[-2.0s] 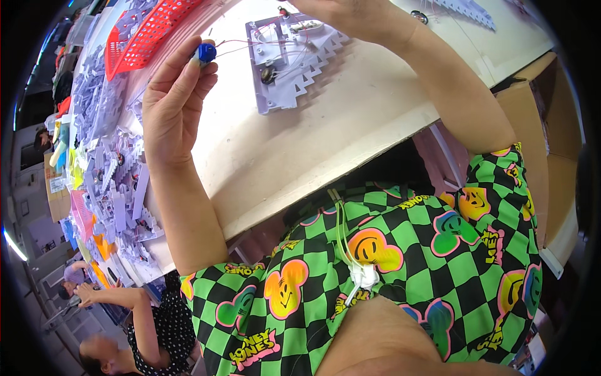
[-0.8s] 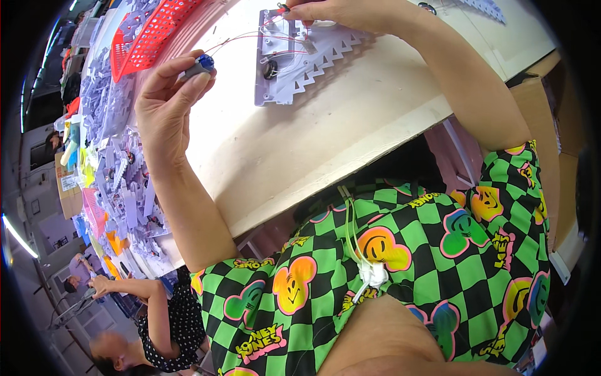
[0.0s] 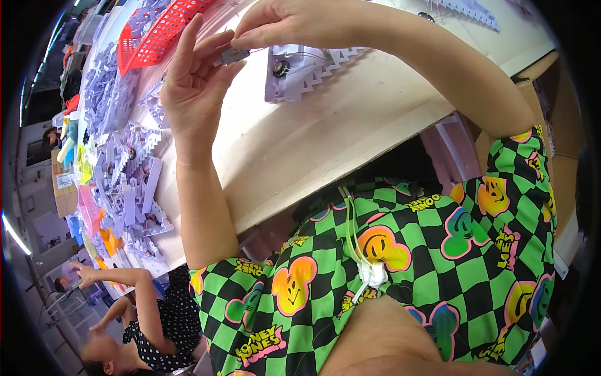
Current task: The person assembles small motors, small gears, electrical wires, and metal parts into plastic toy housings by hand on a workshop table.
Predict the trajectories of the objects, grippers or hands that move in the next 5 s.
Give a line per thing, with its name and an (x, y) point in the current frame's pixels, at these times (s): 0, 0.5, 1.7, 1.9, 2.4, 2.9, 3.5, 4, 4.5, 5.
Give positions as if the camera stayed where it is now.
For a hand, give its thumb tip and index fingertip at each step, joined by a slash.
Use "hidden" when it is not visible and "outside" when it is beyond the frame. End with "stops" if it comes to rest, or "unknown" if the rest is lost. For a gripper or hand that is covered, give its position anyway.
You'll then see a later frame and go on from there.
small motor with blue cap: (234, 55) (233, 43) (277, 55) (276, 54) (269, 60) (270, 59) (280, 34) (238, 41) (240, 60) (236, 58)
small lavender motor bracket: hidden hidden hidden hidden hidden hidden (150, 88) (235, 71) stops
left hand: (240, 62)/(200, 16) (248, 61)/(206, 27) (126, 82)/(125, 79) (115, 75)/(114, 72) (117, 125)/(113, 114) (116, 122)/(112, 121) (160, 73)/(157, 60) (246, 87)/(227, 58) (256, 84)/(237, 61) (254, 84)/(234, 54)
right hand: (247, 40)/(248, 36) (249, 43)/(247, 39) (290, 62)/(291, 52) (289, 63)/(289, 54) (289, 71)/(290, 61) (292, 66)/(294, 56) (286, 35)/(284, 26) (258, 34)/(254, 24) (264, 49)/(256, 40) (265, 46)/(254, 32)

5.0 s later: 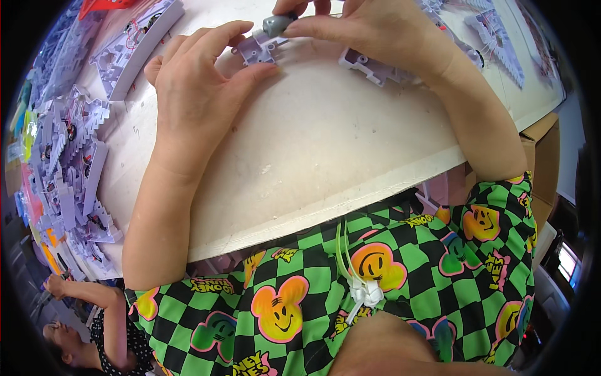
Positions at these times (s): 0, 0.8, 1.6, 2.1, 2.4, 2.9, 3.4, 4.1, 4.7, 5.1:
small motor with blue cap: (278, 24) (274, 30) (246, 51) stops
small lavender motor bracket: (257, 49) (260, 51) (232, 71) stops
left hand: (258, 72)/(247, 30) (263, 69)/(265, 38) outside outside unknown
right hand: (297, 27)/(286, 10) (304, 13)/(300, 11) outside unknown

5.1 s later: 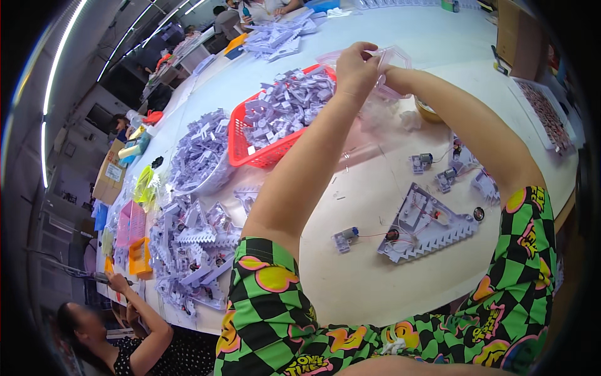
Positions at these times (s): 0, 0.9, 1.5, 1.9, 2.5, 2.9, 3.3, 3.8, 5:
clear zip bag: (385, 85) (382, 101) (387, 100) (387, 102) (385, 96) (377, 111) hidden hidden hidden
left hand: (377, 57)/(372, 47) (349, 64)/(345, 53) (372, 128)/(369, 119) (365, 133)/(362, 128) (361, 129)/(358, 128) (361, 120)/(358, 114) (323, 189)/(319, 176) (315, 186)/(315, 172) (313, 185)/(314, 172)
right hand: (366, 75)/(360, 77) (440, 154)/(434, 156) (438, 128)/(433, 131) (430, 116)/(425, 119) (402, 88)/(401, 92) (361, 112)/(361, 115) (334, 145)/(334, 145) (339, 134)/(337, 132) (330, 147)/(328, 146)

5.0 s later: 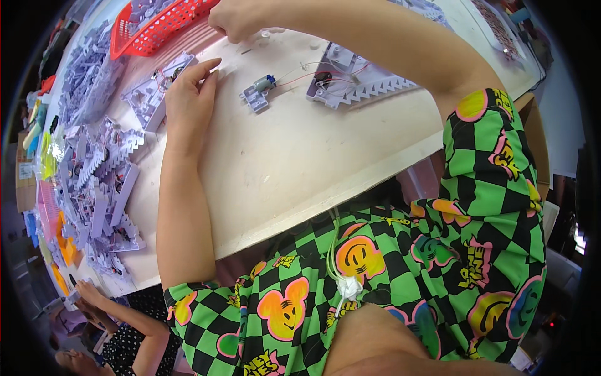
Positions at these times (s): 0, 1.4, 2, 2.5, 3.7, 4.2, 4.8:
small lavender motor bracket: (254, 99) (254, 99) (254, 99) (254, 99) (254, 99) (264, 83) (260, 85)
small white gear: hidden (209, 69) (214, 62) (215, 64) (241, 72) (250, 77) (259, 83)
left hand: (211, 76)/(212, 62) (202, 72)/(208, 63) (198, 71)/(204, 60) (197, 72)/(204, 62) (224, 76)/(226, 59) (264, 98)/(246, 75) (258, 97)/(243, 79)
right hand: (233, 33)/(230, 33) (256, 71)/(255, 68) (261, 79)/(261, 76) (263, 79)/(268, 82) (249, 74)/(244, 66) (269, 84)/(260, 75) (274, 79)/(266, 74)

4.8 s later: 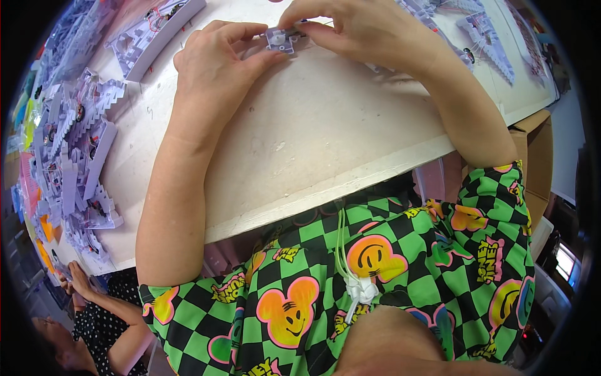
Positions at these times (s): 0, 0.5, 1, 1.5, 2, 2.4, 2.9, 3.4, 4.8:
lavender serrated toy housing: (383, 64) (383, 64) (383, 64) (383, 64) (383, 64) (383, 64) (408, 8) (401, 15) (426, 28)
small lavender motor bracket: (279, 40) (275, 41) (281, 44) (281, 44) (281, 44) (281, 44) (286, 34) (273, 25) hidden
lavender serrated toy housing: (149, 36) (149, 36) (149, 36) (149, 36) (149, 36) (149, 36) (150, 38) (188, 59) (281, 93)
left hand: (273, 54)/(258, 33) (263, 63)/(249, 42) (206, 15)/(198, 1) (93, 55)/(90, 52) (120, 30)/(113, 24) (93, 74)/(88, 64) (152, 61)/(142, 40) (188, 85)/(185, 60) (259, 155)/(263, 130)
right hand: (299, 34)/(290, 28) (339, 30)/outside outside (346, 5)/outside (499, 250)/(515, 243) (327, 74)/(296, 20) (305, 33)/outside (288, 39)/(274, 20) (291, 38)/(289, 28)

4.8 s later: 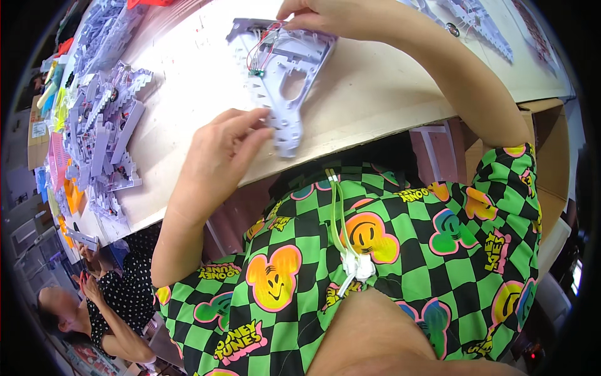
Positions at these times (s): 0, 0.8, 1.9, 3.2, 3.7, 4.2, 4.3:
lavender serrated toy housing: (282, 70) (319, 49) (330, 36) (315, 47) (307, 50) (340, 57) (334, 63)
small green wired circuit board: (257, 72) (316, 63) (325, 62) (322, 65) (330, 62) (373, 56) (371, 55)
left hand: (266, 131)/(271, 109) (267, 81)/(251, 51) (273, 93)/(250, 53) (273, 95)/(253, 55) (276, 95)/(255, 57) (302, 108)/(299, 70) (300, 108)/(299, 72)
right hand: (295, 26)/(295, 18) outside (360, 12)/(365, 13) (429, 297)/(418, 236) (309, 35)/(318, 32) (319, 28)/(322, 24) (316, 34)/(319, 28)

